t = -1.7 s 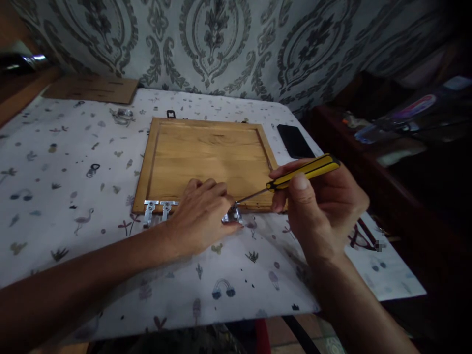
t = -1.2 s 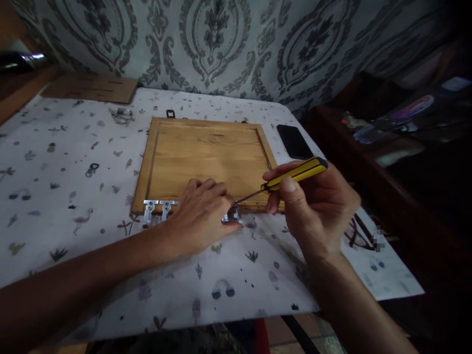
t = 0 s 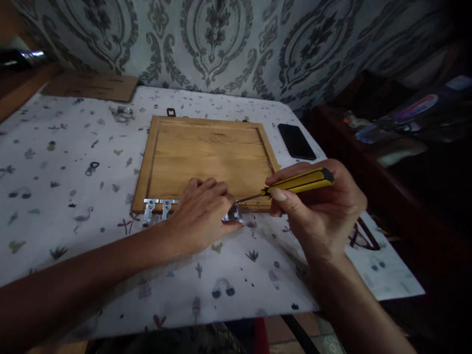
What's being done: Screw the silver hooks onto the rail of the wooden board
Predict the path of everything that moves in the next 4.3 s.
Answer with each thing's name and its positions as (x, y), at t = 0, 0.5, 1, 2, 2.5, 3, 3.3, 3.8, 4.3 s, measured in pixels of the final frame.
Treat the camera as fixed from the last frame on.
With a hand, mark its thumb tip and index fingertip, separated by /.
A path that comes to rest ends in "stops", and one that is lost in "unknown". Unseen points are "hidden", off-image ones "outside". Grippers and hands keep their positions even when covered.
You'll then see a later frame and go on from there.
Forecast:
yellow and black screwdriver: (286, 187) (282, 182) (283, 185) (281, 186) (280, 185) (277, 182) (281, 183) stops
right hand: (268, 188)/(289, 185) (277, 182)/(272, 175) (266, 188)/(271, 180) (260, 188)/(260, 190) (270, 189)/(259, 180) (270, 188)/(265, 172) (276, 180)/(276, 179) stops

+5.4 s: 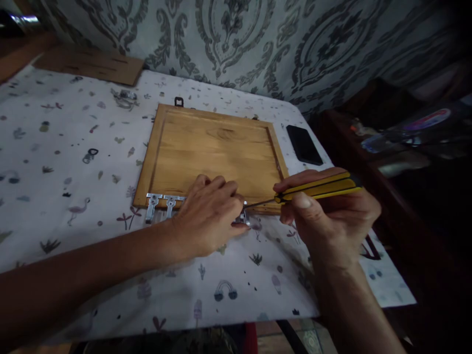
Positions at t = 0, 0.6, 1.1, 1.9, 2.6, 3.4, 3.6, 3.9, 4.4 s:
yellow and black screwdriver: (302, 192) (303, 192) (301, 193) (280, 212) (274, 210) (272, 210) (272, 210) (270, 208) (277, 207)
left hand: (247, 227)/(232, 213) (247, 227)/(232, 213) (246, 226)/(232, 212) (247, 226)/(233, 211) (218, 196)/(223, 206) (216, 204)/(225, 213) (215, 207)/(227, 211) (216, 206)/(227, 211) (221, 206)/(226, 210)
right hand: (293, 193)/(291, 186) (298, 193)/(292, 182) (291, 194)/(288, 191) (262, 186)/(268, 206) (257, 189)/(269, 207) (257, 187)/(267, 206) (255, 187)/(267, 205) (255, 187)/(266, 205) (261, 182)/(265, 203)

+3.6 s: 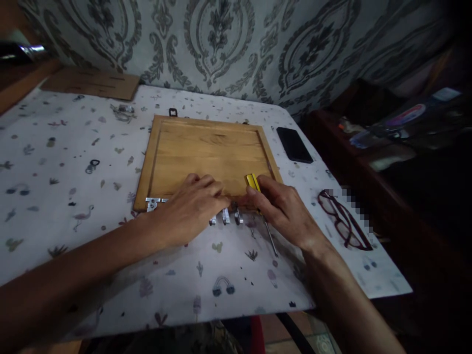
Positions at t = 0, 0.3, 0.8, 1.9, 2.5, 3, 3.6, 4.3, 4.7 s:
yellow and black screwdriver: (260, 206) (259, 205) (264, 203) (298, 182) (288, 186) (288, 183) (284, 184) stops
left hand: (210, 207)/(222, 211) (211, 206)/(222, 211) (215, 206)/(221, 210) (241, 224)/(224, 216) stops
right hand: (243, 185)/(257, 203) (243, 186)/(257, 202) (248, 180)/(255, 200) (307, 172)/(297, 175) (292, 180)/(281, 181) (291, 179)/(281, 178) (276, 184)/(276, 179) (267, 187)/(264, 186) (267, 185)/(267, 181)

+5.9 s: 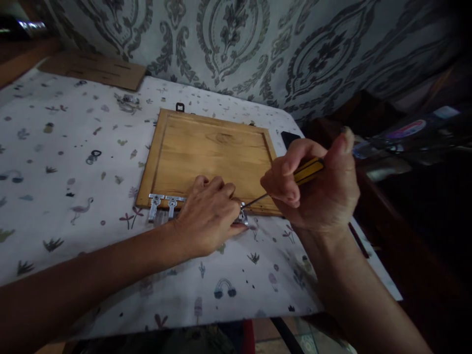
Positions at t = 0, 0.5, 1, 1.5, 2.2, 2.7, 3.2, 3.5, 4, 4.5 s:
yellow and black screwdriver: (296, 177) (267, 201) (287, 193) (293, 202) (296, 196) (265, 204) (264, 203) (265, 204) (301, 182) (309, 175)
left hand: (245, 227)/(230, 215) (244, 226)/(230, 213) (246, 226)/(230, 214) (244, 226)/(229, 215) (245, 226)/(229, 214) (244, 226)/(230, 214) (243, 226)/(232, 210) (244, 226)/(229, 207) (274, 181)/(284, 181) (317, 182)/(310, 188)
right hand: (343, 122)/(292, 174) (361, 124)/(322, 193) (294, 181)/(271, 184) (256, 203)/(250, 216) (381, 160)/(295, 175) (348, 136)/(316, 199) (345, 121)/(314, 195) (333, 124)/(312, 191) (406, 136)/(302, 143) (400, 169)/(312, 151)

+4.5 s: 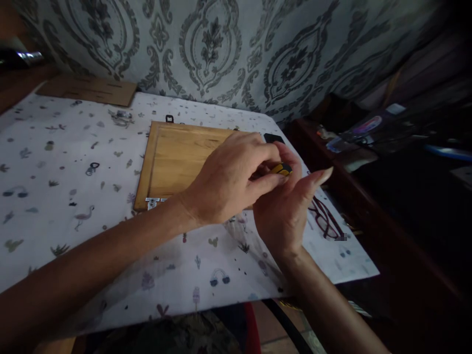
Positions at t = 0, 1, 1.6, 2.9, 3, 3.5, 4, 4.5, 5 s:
yellow and black screwdriver: (273, 169) (278, 157) (268, 162) (263, 159) stops
left hand: (279, 174)/(274, 179) (272, 165)/(278, 165) (263, 169)/(271, 168) (272, 162)/(274, 161) (273, 160)/(275, 161) (264, 159)/(275, 157) (266, 159)/(278, 159) (269, 157)/(277, 160) (268, 160)/(273, 162)
right hand: (324, 159)/(275, 151) (233, 214)/(235, 224) stops

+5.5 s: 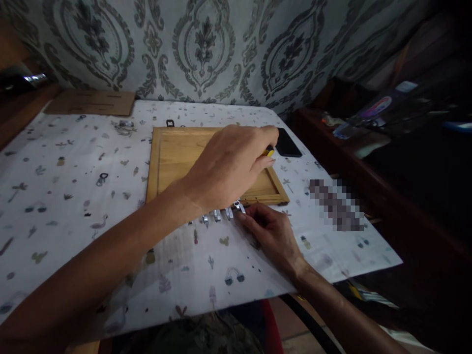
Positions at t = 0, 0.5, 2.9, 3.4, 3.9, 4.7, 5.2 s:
yellow and black screwdriver: (268, 153) (276, 145) hidden hidden hidden hidden hidden
left hand: (268, 157)/(269, 160) (269, 151)/(271, 158) (278, 167)/(276, 173) (267, 161)/(267, 175) (266, 163)/(261, 179) (275, 161)/(268, 170) (262, 162)/(260, 176)

